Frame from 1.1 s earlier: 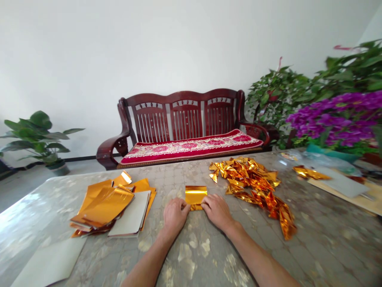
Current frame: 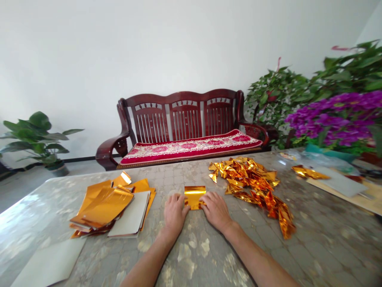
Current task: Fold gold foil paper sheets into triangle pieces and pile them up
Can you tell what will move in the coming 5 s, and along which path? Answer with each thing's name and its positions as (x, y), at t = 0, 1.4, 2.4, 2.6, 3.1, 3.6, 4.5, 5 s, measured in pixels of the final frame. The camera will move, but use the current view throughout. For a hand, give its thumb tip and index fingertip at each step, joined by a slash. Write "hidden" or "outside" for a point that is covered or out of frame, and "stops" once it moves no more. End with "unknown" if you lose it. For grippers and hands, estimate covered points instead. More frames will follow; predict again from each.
gold foil paper sheet: (195, 198) (195, 198) (195, 195) (195, 195) (185, 196) (190, 199) (194, 199) (193, 201)
left hand: (188, 205)/(187, 201) (185, 216)/(190, 210) (191, 207)/(192, 205) (190, 205)/(191, 207) (190, 199)/(190, 200) (199, 203)/(199, 206) (192, 206)/(193, 207) (190, 208)/(190, 212)
right hand: (202, 203)/(200, 202) (210, 207)/(207, 209) (205, 202)/(206, 205) (205, 201)/(206, 205) (199, 208)/(197, 201) (199, 205)/(198, 199) (203, 205)/(201, 206) (202, 206)/(204, 210)

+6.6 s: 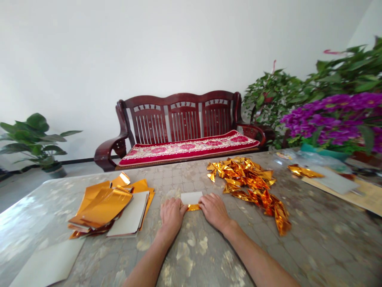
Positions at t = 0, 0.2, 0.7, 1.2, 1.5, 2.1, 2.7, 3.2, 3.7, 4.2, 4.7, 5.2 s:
gold foil paper sheet: (192, 201) (192, 201) (192, 200) (192, 200) (193, 201) (191, 204) (193, 208) (193, 214) (192, 214) (193, 214) (192, 213) (194, 205)
left hand: (186, 205)/(180, 208) (185, 205)/(180, 207) (190, 210)/(191, 210) (185, 218)/(190, 209) (182, 216)/(187, 208) (180, 204)/(184, 195) (190, 208)/(189, 207) (186, 212)/(190, 204) (185, 214)/(190, 199) (187, 216)/(191, 200) (187, 209)/(192, 195) (191, 216)/(193, 207)
right hand: (200, 203)/(201, 205) (200, 203)/(201, 205) (197, 207)/(195, 208) (203, 207)/(203, 212) (207, 206)/(206, 212) (195, 224)/(192, 225) (198, 211)/(197, 214) (203, 208)/(195, 207) (201, 208)/(193, 205) (200, 207)/(193, 205) (201, 207)/(198, 207) (201, 210)/(201, 206)

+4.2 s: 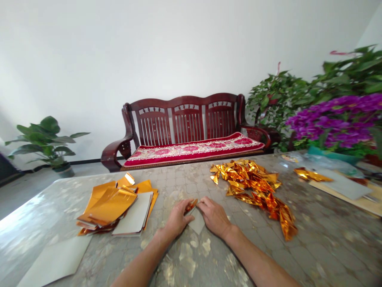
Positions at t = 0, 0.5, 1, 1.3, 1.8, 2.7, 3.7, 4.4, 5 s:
gold foil paper sheet: (196, 216) (195, 214) (197, 207) (197, 204) stops
left hand: (190, 217)/(194, 201) (190, 210)/(195, 197) (194, 218)/(196, 208) (188, 210)/(194, 204) (193, 204)/(193, 208) (188, 200)/(188, 205) (188, 201)/(187, 205) (187, 201)/(185, 204) (188, 201)/(187, 200)
right hand: (203, 209)/(196, 207) (204, 208)/(201, 209) (204, 212)/(204, 207) (203, 207)/(205, 208) (203, 207)/(204, 205) (203, 200)/(205, 203) (206, 199)/(206, 202) stops

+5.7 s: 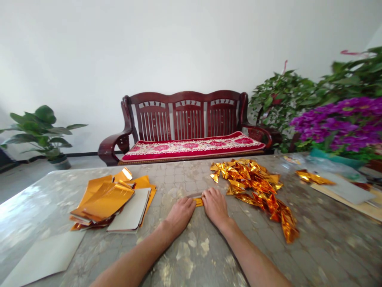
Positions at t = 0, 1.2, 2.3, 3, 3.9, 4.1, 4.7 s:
left hand: (193, 210)/(196, 208) (187, 210)/(192, 206) (188, 204)/(194, 204) stops
right hand: (203, 197)/(204, 198) (199, 204)/(200, 207) (201, 200)/(201, 203) (199, 199)/(201, 202) stops

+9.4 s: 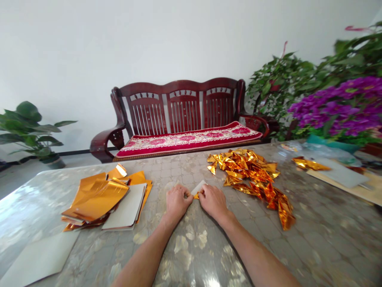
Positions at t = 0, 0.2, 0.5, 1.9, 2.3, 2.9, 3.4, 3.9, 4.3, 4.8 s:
gold foil paper sheet: (196, 191) (196, 191) (197, 192) (204, 198) (204, 198) (205, 200) (204, 202) (204, 203) (204, 203) (204, 200)
left hand: (190, 195)/(189, 197) (191, 195)/(189, 196) (190, 196)/(190, 193) (204, 207)/(205, 204) (203, 208)/(205, 202) (203, 207)/(204, 201) (203, 207)/(205, 200) (203, 207)/(205, 200) (203, 207)/(205, 201) (206, 209)/(204, 208)
right hand: (202, 192)/(202, 194) (202, 192)/(202, 193) (202, 193)/(202, 193) (209, 188)/(209, 188) (208, 189)/(208, 185) (207, 190)/(205, 191) (205, 190)/(204, 194) (203, 192)/(204, 195) (204, 193)/(204, 196) (210, 194)/(205, 199)

